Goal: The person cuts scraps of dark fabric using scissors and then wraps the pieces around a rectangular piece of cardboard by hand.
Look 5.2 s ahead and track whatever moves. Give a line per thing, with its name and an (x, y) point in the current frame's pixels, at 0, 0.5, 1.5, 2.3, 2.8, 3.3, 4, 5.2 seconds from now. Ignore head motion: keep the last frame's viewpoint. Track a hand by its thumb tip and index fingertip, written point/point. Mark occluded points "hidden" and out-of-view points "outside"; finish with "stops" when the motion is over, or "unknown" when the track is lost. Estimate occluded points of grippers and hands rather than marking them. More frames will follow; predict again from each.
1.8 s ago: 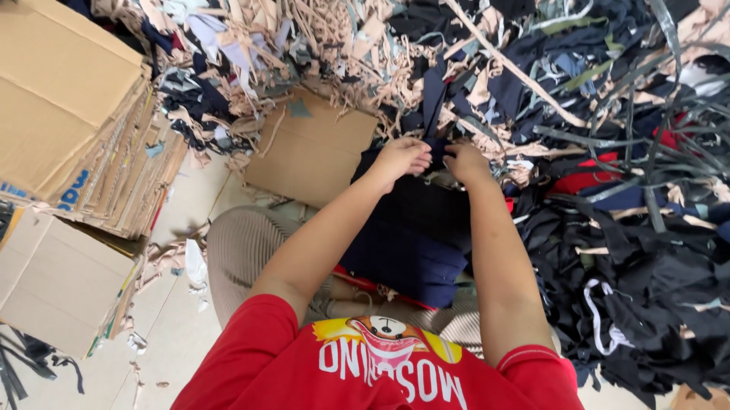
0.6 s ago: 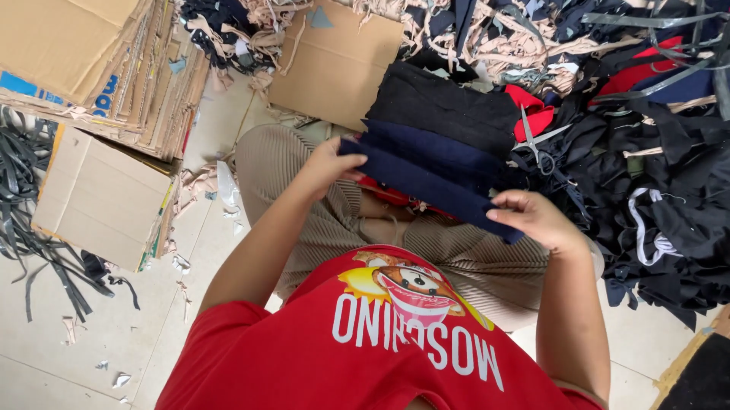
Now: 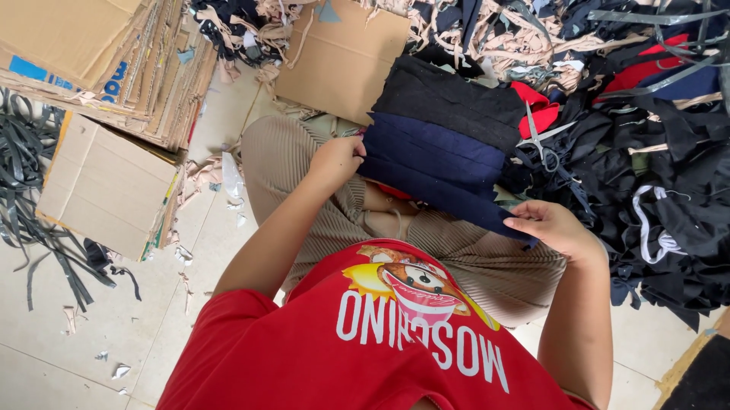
navy fabric strip: (438, 196) (453, 202) (441, 191) (424, 175) (424, 175) (424, 175) (424, 175) hidden
small brown cardboard rectangle: (342, 60) (342, 60) (342, 60) (342, 60) (342, 60) (342, 60) (338, 44) (447, 135)
left hand: (359, 157)/(363, 152) (489, 188)/(514, 168) (492, 168)/(506, 144) (439, 147)/(437, 110) unknown
right hand: (505, 223)/(508, 214) (511, 215)/(504, 216) (487, 207)/(493, 200) (445, 147)/(485, 121) (439, 143)/(480, 120) (425, 120)/(431, 86) (345, 99)/(327, 64) (497, 150)/(518, 133)

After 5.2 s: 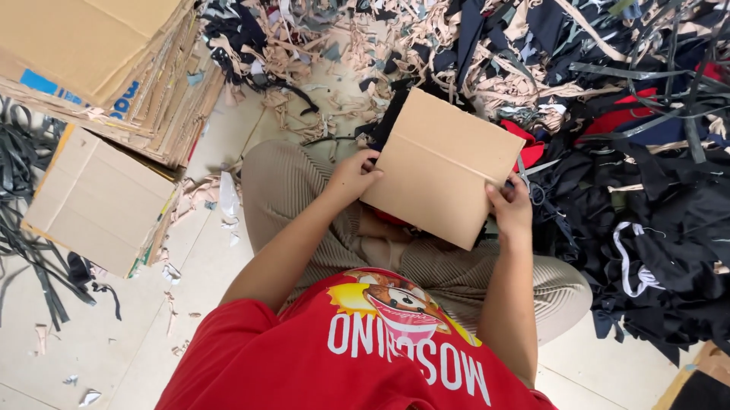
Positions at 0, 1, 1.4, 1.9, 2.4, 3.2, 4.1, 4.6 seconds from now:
black fabric strip: hidden hidden hidden hidden (579, 183) (636, 151) (450, 142) (453, 139)
left hand: (382, 171)/(378, 154) (439, 162)/(444, 129) (432, 163)/(440, 130) (434, 168)/(438, 134) (497, 193)/(509, 182) (645, 147)/(642, 141) (404, 119)/(400, 113) (392, 117)/(407, 114)
right hand: (486, 184)/(506, 169) (444, 153)/(463, 131) (437, 158)/(460, 134) (440, 160)/(461, 136) (557, 187)/(559, 183) (639, 141)/(637, 139) (498, 160)/(509, 156) (506, 155)/(507, 146)

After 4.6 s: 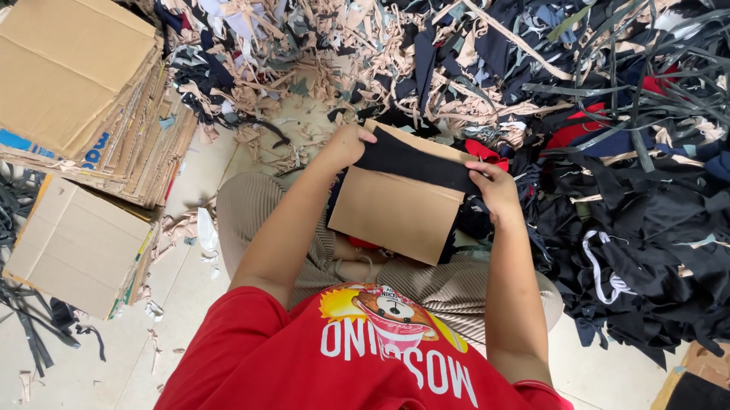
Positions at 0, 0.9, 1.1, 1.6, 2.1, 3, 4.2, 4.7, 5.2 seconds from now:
black fabric strip: (415, 161) (416, 151) (415, 151) (417, 148) (415, 150) (421, 146) (419, 146) (437, 148) (437, 148)
left hand: (358, 142)/(373, 138) (357, 144)/(364, 129) (352, 141)/(359, 128) (359, 137)/(351, 125) (342, 120)/(338, 111) (399, 164)/(399, 157) (405, 169)/(404, 158) (511, 194)/(515, 187) (527, 188)/(520, 195)
right hand: (469, 172)/(470, 163) (477, 165)/(484, 155) (477, 164)/(484, 155) (485, 162)/(492, 157) (500, 177)/(503, 169) (477, 164)/(483, 168) (469, 165)/(472, 163) (559, 158)/(560, 152) (580, 166)/(569, 169)

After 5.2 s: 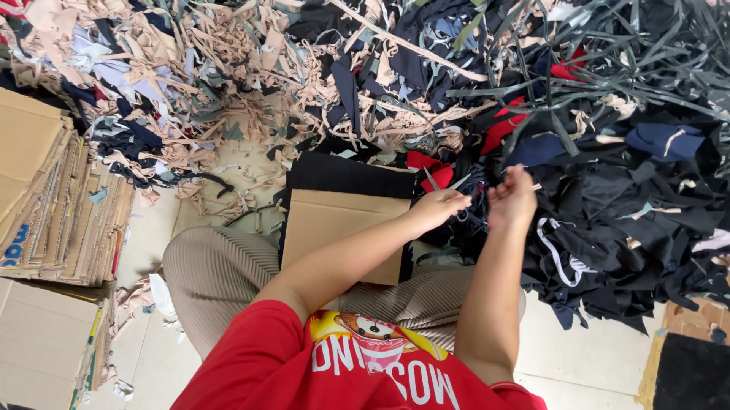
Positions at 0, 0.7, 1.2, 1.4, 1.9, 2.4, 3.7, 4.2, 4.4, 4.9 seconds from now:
long irregular black fabric scrap: hidden hidden (519, 228) (528, 224) (504, 198) (536, 205) (394, 161) (412, 170) (424, 157) (414, 145)
left hand: (470, 199)/(467, 205) (461, 195)/(459, 186) (456, 199)/(456, 195) (465, 203)/(465, 198) (474, 197)/(482, 186) (532, 192)/(533, 146) (350, 166)/(359, 132) (382, 163)/(393, 134) (392, 157)/(404, 130) (390, 157)/(398, 125)
right hand: (518, 167)/(508, 171) (440, 209)/(442, 206) (512, 214)/(527, 221) (536, 207)/(553, 223) (546, 189)/(542, 178) (563, 184)/(565, 188) (543, 177)/(549, 160) (486, 178)/(490, 167) (527, 137)/(547, 120) (423, 203)/(450, 191)

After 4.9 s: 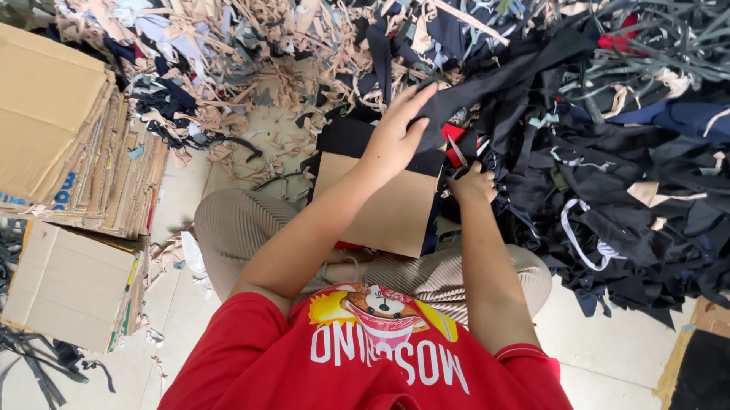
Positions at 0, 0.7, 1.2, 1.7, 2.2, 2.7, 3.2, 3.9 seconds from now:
long irregular black fabric scrap: (451, 105) (433, 104) (396, 113) (458, 155) (467, 194) (461, 196) (459, 202) (471, 158)
black-handled scissors: (465, 163) (511, 172) (463, 128) (504, 188) (508, 202) (501, 192) (550, 177) (560, 161)
left hand: (424, 117)/(436, 82) (404, 111)/(417, 71) (354, 125)/(359, 90) (448, 155)/(448, 123) (500, 190)/(499, 185) (501, 211)/(465, 195) (502, 196)/(503, 188) (432, 144)/(435, 169)
right hand: (449, 177)/(478, 166) (537, 172)/(503, 179) (479, 131)/(456, 126) (531, 225)/(500, 181) (573, 215)/(484, 215) (542, 221)/(496, 185) (523, 194)/(536, 154) (515, 166)/(549, 139)

